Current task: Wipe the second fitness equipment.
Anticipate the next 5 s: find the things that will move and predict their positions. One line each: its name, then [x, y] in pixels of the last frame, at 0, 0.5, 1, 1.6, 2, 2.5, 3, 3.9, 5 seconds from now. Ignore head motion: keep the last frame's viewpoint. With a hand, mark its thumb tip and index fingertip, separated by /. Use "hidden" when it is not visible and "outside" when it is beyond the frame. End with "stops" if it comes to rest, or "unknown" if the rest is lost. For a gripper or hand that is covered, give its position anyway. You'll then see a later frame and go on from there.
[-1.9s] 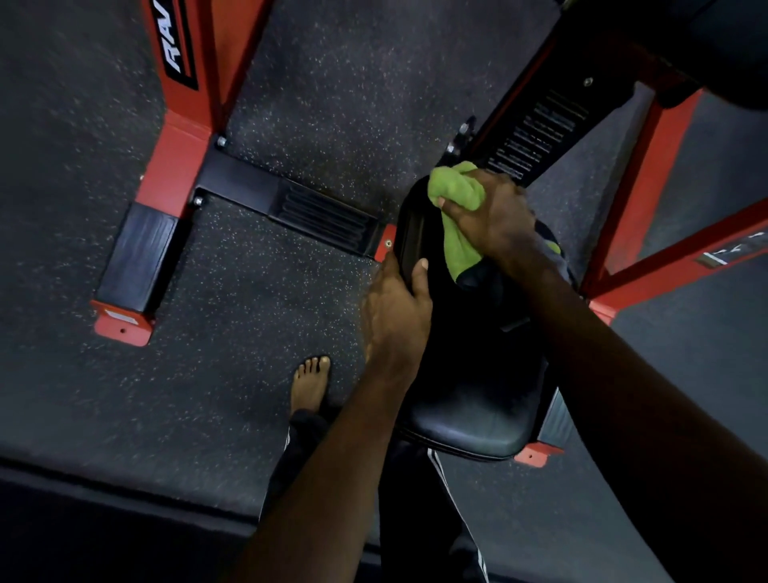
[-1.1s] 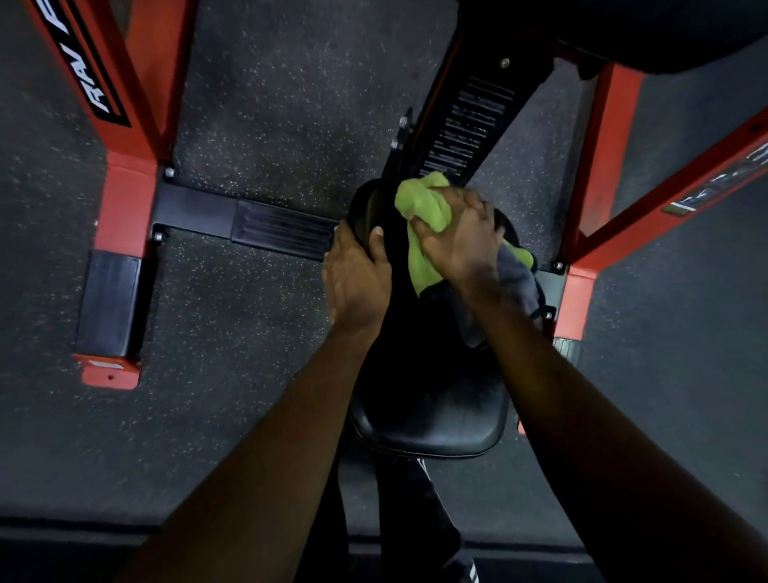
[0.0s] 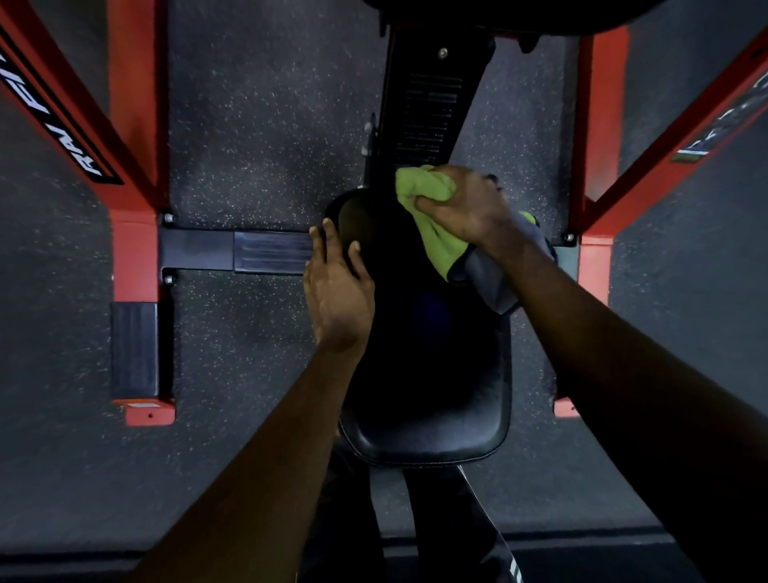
green and grey cleaning cloth: [450, 234] [462, 295] [469, 322] [433, 388] [422, 443] [480, 461] [479, 484] [506, 442] [506, 332]
left hand: [354, 245]/[329, 223] [353, 243]/[328, 223] [352, 250]/[326, 230] [352, 308]/[331, 282] [354, 336]/[337, 312] [362, 348]/[340, 323] [413, 372]/[410, 347] [467, 310]/[459, 275] [468, 252]/[451, 213]
right hand: [417, 200]/[430, 178] [439, 286]/[457, 250] [450, 305]/[463, 266] [401, 392]/[407, 340] [382, 461]/[392, 400] [469, 466]/[492, 416] [494, 458]/[517, 427] [519, 391]/[523, 366] [516, 294]/[518, 284]

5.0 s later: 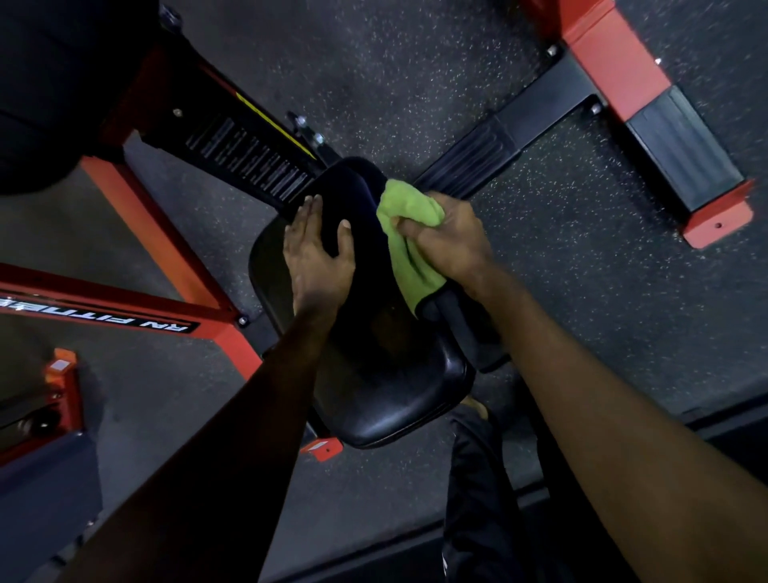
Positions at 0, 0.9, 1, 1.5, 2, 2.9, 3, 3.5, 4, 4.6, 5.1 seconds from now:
green and grey cleaning cloth: [422, 264] [392, 189] [394, 193] [422, 245] [456, 349] [388, 452] [387, 450] [357, 434] [357, 409] hidden hidden
left hand: [343, 223]/[316, 199] [345, 219]/[315, 196] [344, 220]/[314, 196] [345, 218]/[314, 194] [330, 241]/[318, 217] [298, 336]/[275, 317] [299, 335]/[275, 315] [294, 341]/[272, 321] [251, 349]/[240, 315] unknown
right hand: [398, 227]/[403, 212] [356, 154]/[363, 155] [364, 160]/[369, 161] [396, 204]/[399, 199] [432, 310]/[438, 282] [375, 475]/[366, 427] [377, 478]/[358, 430] [344, 444]/[335, 395] [310, 383]/[311, 320] unknown

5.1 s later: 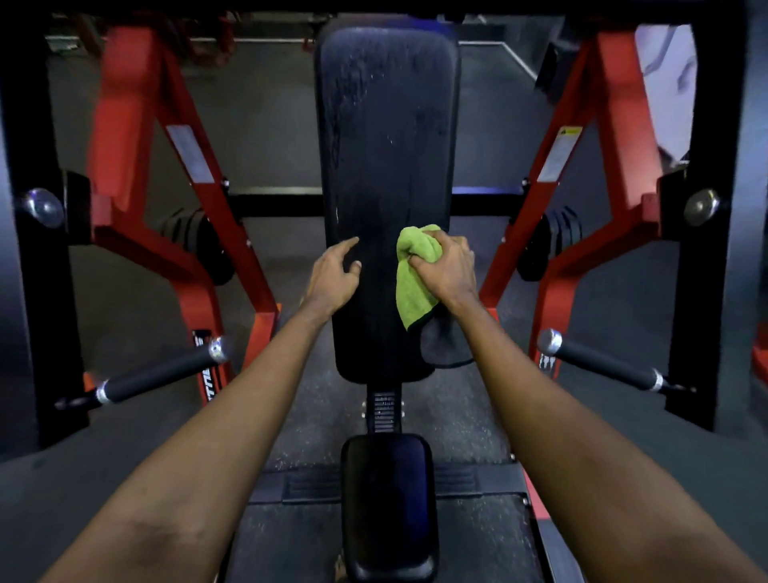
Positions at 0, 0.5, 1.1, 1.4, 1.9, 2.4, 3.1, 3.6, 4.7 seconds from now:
green and grey cleaning cloth: [420, 286] [420, 193] [417, 126] [410, 69] [394, 61] [365, 41] [396, 40] [369, 41] [333, 64]
left hand: [356, 264]/[355, 238] [339, 156]/[313, 126] [339, 99]/[312, 74] [337, 98]/[311, 72] [335, 102]/[312, 75] [321, 44]/[329, 40] [320, 43]/[319, 34] [343, 97]/[314, 78] [339, 122]/[328, 127]
right hand: [411, 260]/[420, 235] [412, 163]/[430, 140] [402, 112]/[422, 77] [388, 72]/[399, 35] [370, 47]/[380, 21] [328, 31]/[331, 10] [359, 6]/[371, 4] [334, 23]/[341, 8] [305, 83]/[303, 60]

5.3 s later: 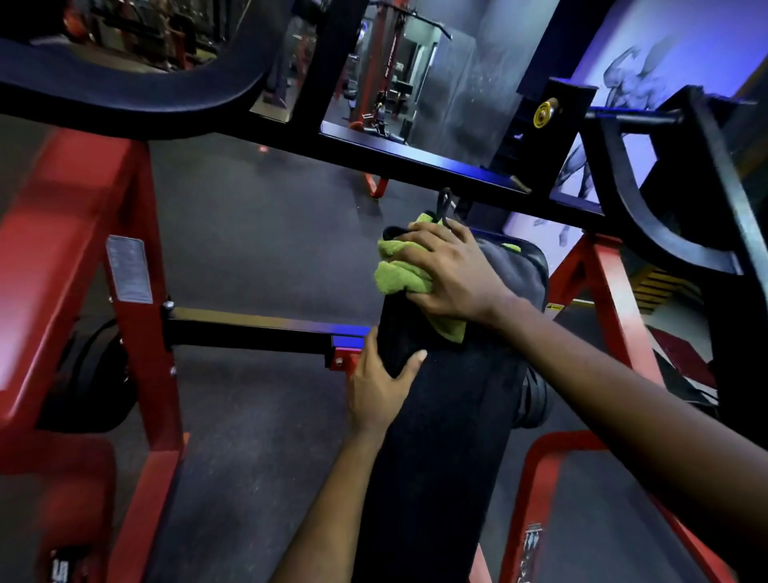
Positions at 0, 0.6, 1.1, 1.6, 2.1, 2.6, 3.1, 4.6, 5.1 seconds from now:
green and grey cleaning cloth: [438, 274] [450, 278] [435, 277] [427, 306] [424, 329] [411, 348] [414, 320] [397, 399] [393, 409]
left hand: [420, 355]/[380, 332] [418, 381]/[369, 343] [415, 386]/[369, 346] [402, 430]/[364, 383] [397, 441]/[361, 391] [390, 458]/[359, 411] [386, 473]/[354, 425] [382, 496]/[348, 455] [377, 524]/[345, 475]
right hand: [407, 285]/[395, 248] [421, 284]/[416, 240] [411, 280]/[404, 240] [410, 311]/[391, 266] [410, 338]/[385, 302] [392, 360]/[375, 325] [393, 331]/[382, 289] [389, 420]/[370, 386] [375, 424]/[362, 393]

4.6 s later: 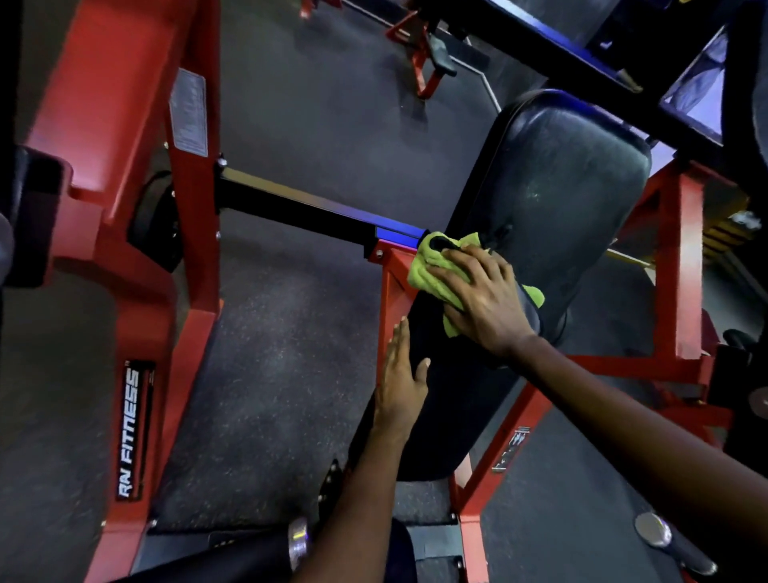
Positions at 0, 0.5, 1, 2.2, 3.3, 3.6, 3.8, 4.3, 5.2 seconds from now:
green and grey cleaning cloth: [462, 279] [455, 288] [453, 292] [427, 330] [393, 425] [403, 403] [400, 403] [395, 406] [376, 456]
left hand: [427, 362]/[401, 324] [417, 385]/[395, 340] [392, 377]/[379, 340] [332, 505]/[309, 511] [317, 561]/[312, 512] [346, 565]/[349, 522] [356, 486]/[335, 447] [363, 494]/[346, 447] [319, 488]/[320, 447]
right hand: [449, 297]/[438, 262] [436, 299]/[429, 268] [434, 301]/[425, 271] [417, 342]/[404, 311] [386, 437]/[366, 405] [391, 413]/[379, 384] [382, 413]/[375, 389] [380, 413]/[372, 389] [361, 462]/[350, 441]

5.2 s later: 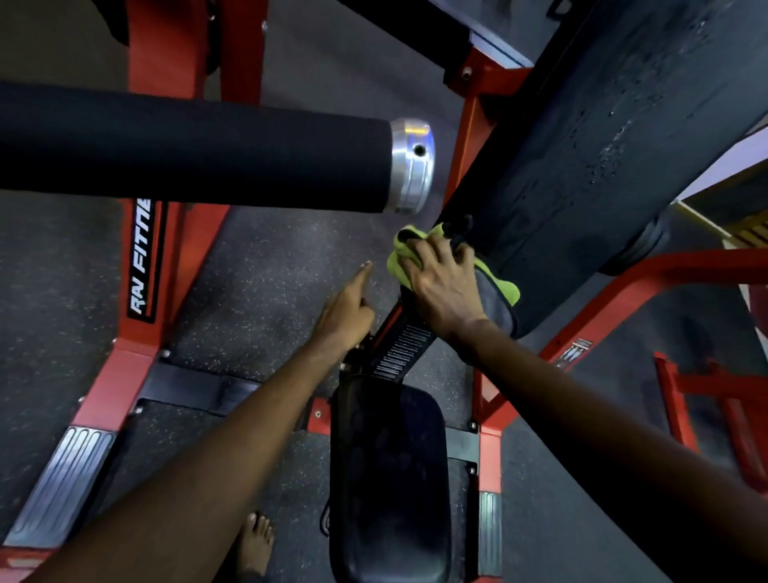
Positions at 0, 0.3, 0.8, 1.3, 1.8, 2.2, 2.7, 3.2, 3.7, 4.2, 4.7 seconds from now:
green and grey cleaning cloth: [444, 274] [443, 308] [446, 322] [474, 282] [515, 272] [500, 310] [507, 320] [558, 286] [584, 251] [573, 240] [547, 227]
left hand: [364, 300]/[372, 254] [416, 252]/[418, 227] [442, 260]/[434, 228] [457, 246]/[439, 212] [449, 243]/[436, 225] [466, 250]/[438, 224] [475, 244]/[448, 213] [506, 173]/[485, 150] [506, 174]/[489, 152] [510, 163]/[490, 149] [501, 163]/[483, 154]
right hand: [422, 279]/[413, 249] [424, 319]/[408, 284] [448, 324]/[439, 295] [472, 278]/[499, 249] [514, 262]/[551, 245] [512, 303]/[545, 293] [504, 312]/[541, 302] [573, 274]/[607, 261] [591, 239]/[630, 222] [548, 217]/[582, 187] [511, 223]/[539, 182]

